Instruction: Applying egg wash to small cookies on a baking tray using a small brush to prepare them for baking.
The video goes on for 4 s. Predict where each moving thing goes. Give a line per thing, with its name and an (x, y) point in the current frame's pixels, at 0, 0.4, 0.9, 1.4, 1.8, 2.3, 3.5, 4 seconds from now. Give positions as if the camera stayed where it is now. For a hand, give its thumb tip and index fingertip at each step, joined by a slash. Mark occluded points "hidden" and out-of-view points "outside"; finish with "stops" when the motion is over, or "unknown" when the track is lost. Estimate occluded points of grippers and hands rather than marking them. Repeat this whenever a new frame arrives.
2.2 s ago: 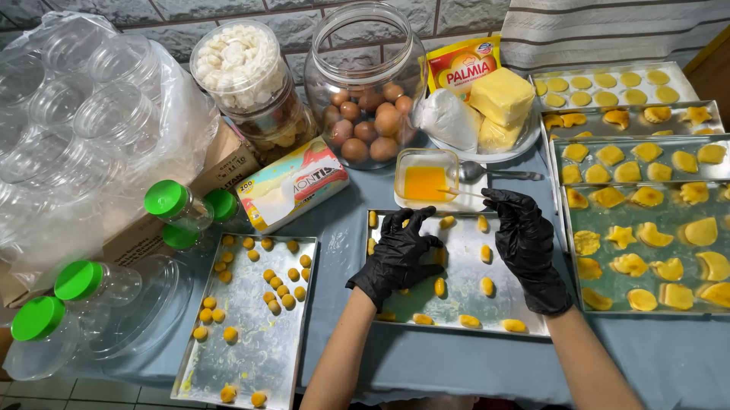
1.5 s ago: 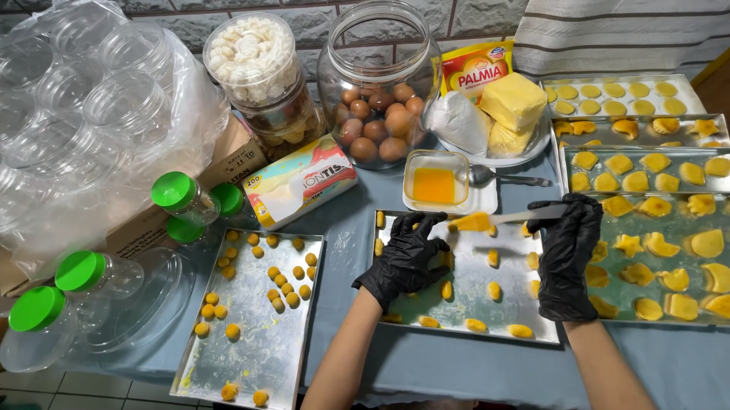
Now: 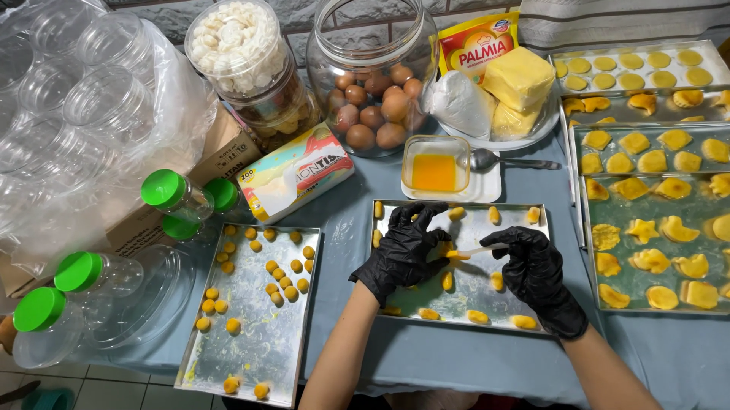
small pastry brush with clear handle: (480, 249) (479, 249) (479, 247) (478, 243) (478, 242) (478, 241) (480, 248) (512, 194)
left hand: (447, 261)/(446, 241) (448, 261)/(447, 239) (454, 258)/(455, 222) (455, 260)/(455, 232) (452, 260)/(451, 231) (446, 260)/(443, 240) (453, 261)/(450, 239) (456, 259)/(459, 224)
right hand: (505, 240)/(488, 238) (507, 245)/(490, 238) (509, 244)/(490, 238) (509, 240)/(496, 232) (502, 239)/(492, 234) (502, 242)/(490, 236) (504, 241)/(502, 235) (575, 197)/(539, 208)

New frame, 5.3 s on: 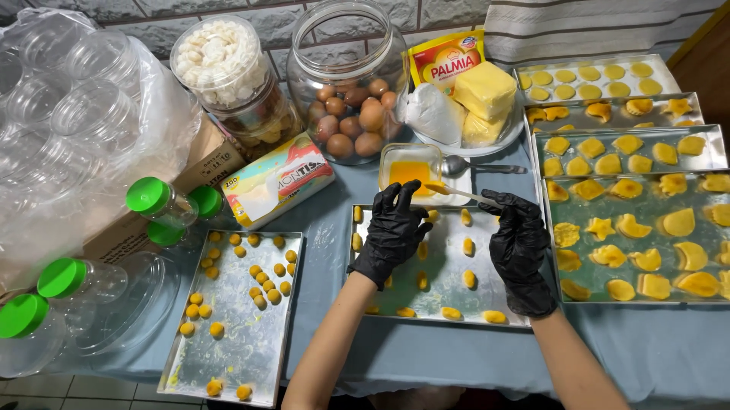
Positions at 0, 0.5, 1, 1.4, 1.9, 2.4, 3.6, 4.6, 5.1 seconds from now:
small pastry brush with clear handle: (470, 196) (487, 198) (482, 208) (470, 212) (456, 215) (454, 211) stops
left hand: (430, 222)/(420, 219) (438, 216)/(423, 206) (427, 222)/(423, 210) (431, 223)/(426, 207) (434, 223)/(426, 202) (434, 221)/(427, 198) (438, 207)/(424, 176) (434, 221)/(428, 197) (434, 223)/(427, 199)
right hand: (486, 193)/(496, 192) (507, 194)/(510, 194) (513, 194)/(508, 194) (483, 206)/(482, 200) (472, 217)/(469, 208) (473, 216)/(477, 209) (466, 211)/(478, 200) (474, 213)/(473, 202) (485, 213)/(476, 202)

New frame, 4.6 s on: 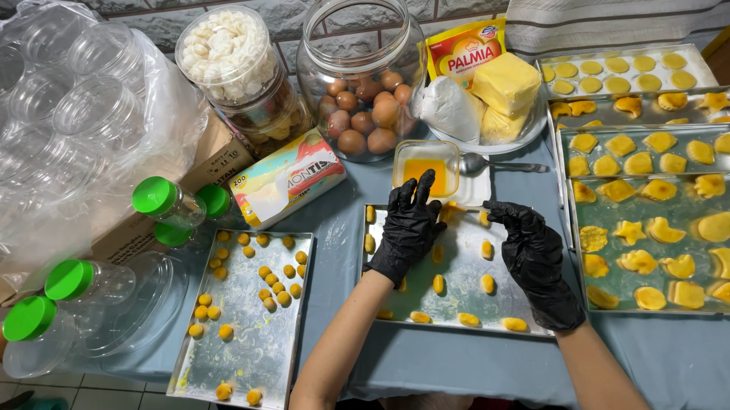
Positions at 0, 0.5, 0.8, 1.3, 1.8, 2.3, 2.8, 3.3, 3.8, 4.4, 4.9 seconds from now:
small pastry brush with clear handle: (473, 208) (473, 210) (471, 209) (471, 210) (470, 218) (470, 222) (474, 219) (483, 215) (463, 199) (471, 198) (492, 212)
left hand: (450, 222)/(444, 197) (450, 224)/(443, 198) (449, 225)/(442, 200) (450, 223)/(442, 197) (450, 223)/(442, 194) (452, 207)/(438, 177) (455, 206)/(441, 177) (449, 224)/(443, 201) stops
right hand: (497, 217)/(495, 205) (507, 217)/(497, 204) (494, 229)/(503, 197) (506, 219)/(497, 205) (508, 215)/(501, 202) (510, 210)/(504, 198) (511, 206)/(505, 196) (511, 204)/(503, 195) (479, 205)/(471, 200) (496, 213)/(500, 209) (523, 203)/(531, 197)

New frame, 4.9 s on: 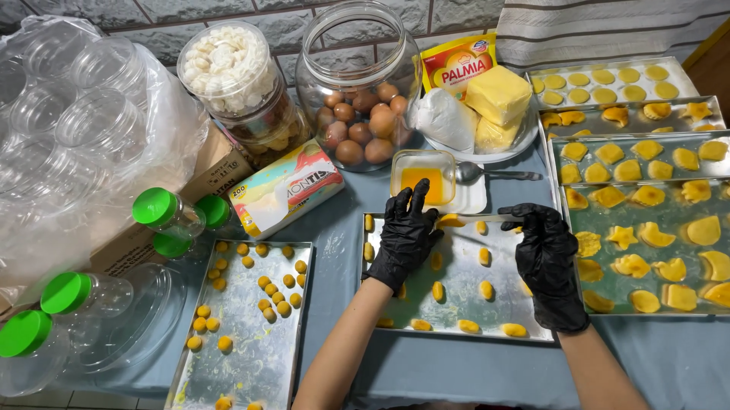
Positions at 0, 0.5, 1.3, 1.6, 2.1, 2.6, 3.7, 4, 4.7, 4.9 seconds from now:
small pastry brush with clear handle: (486, 218) (480, 219) (473, 195) (465, 205) (485, 198) (502, 227) (497, 275) (499, 283) (495, 293) (493, 298)
left hand: (442, 230)/(436, 210) (447, 221)/(437, 192) (444, 231)/(438, 211) (445, 231)/(439, 209) (442, 228)/(434, 204) (436, 274)/(429, 266) (462, 346)/(471, 300) (461, 363)/(468, 321) (458, 357)/(467, 321) (452, 355)/(458, 318)
right hand: (516, 209)/(523, 203) (504, 209)/(510, 202) (488, 208)/(490, 199) (482, 212)/(484, 204) (542, 200)/(532, 191) (550, 212)/(532, 200) (518, 228)/(505, 229) (519, 236)/(506, 245) (522, 256)/(501, 260) (510, 264)/(501, 265)

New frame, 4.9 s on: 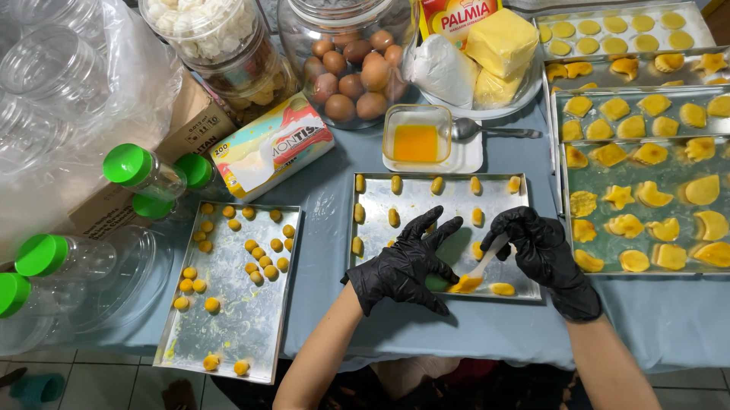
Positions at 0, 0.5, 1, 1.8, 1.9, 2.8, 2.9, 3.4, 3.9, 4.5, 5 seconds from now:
small pastry brush with clear handle: (486, 260) (486, 259) (482, 260) (488, 263) (491, 262) (490, 264) (488, 264) (487, 263) (491, 177) (483, 158) (534, 188)
left hand: (442, 316)/(450, 279) (441, 318)/(450, 280) (443, 316)/(456, 280) (452, 316)/(469, 272) (453, 317)/(470, 269) (453, 315)/(474, 256) (452, 315)/(473, 259) (451, 312)/(468, 270) (459, 320)/(477, 266) (455, 323)/(471, 278) (461, 285)/(464, 249)
right hand: (505, 225)/(496, 227) (512, 226)/(497, 227) (503, 228)/(494, 228) (506, 230)/(499, 228) (510, 224)/(501, 233) (514, 230)/(502, 231) (510, 229)/(499, 232) (507, 226)/(497, 228) (569, 162)/(550, 166) (491, 152)/(488, 152) (612, 161)/(591, 161)

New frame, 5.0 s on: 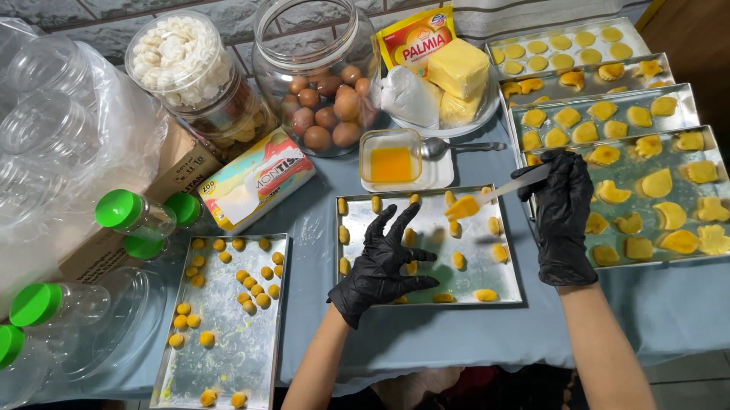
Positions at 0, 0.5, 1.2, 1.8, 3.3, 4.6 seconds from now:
small pastry brush with clear handle: (497, 191) (492, 218) (481, 236) (485, 233) (481, 245) (486, 236)
left hand: (438, 287)/(439, 254) (477, 280)/(472, 247) (476, 272)/(469, 245) (472, 271)/(466, 247) unknown
right hand: (560, 160)/(542, 162) (517, 169)/(505, 177) (497, 210)/(486, 212) (502, 215)/(494, 207) (498, 229)/(494, 202) (512, 212)/(505, 202)

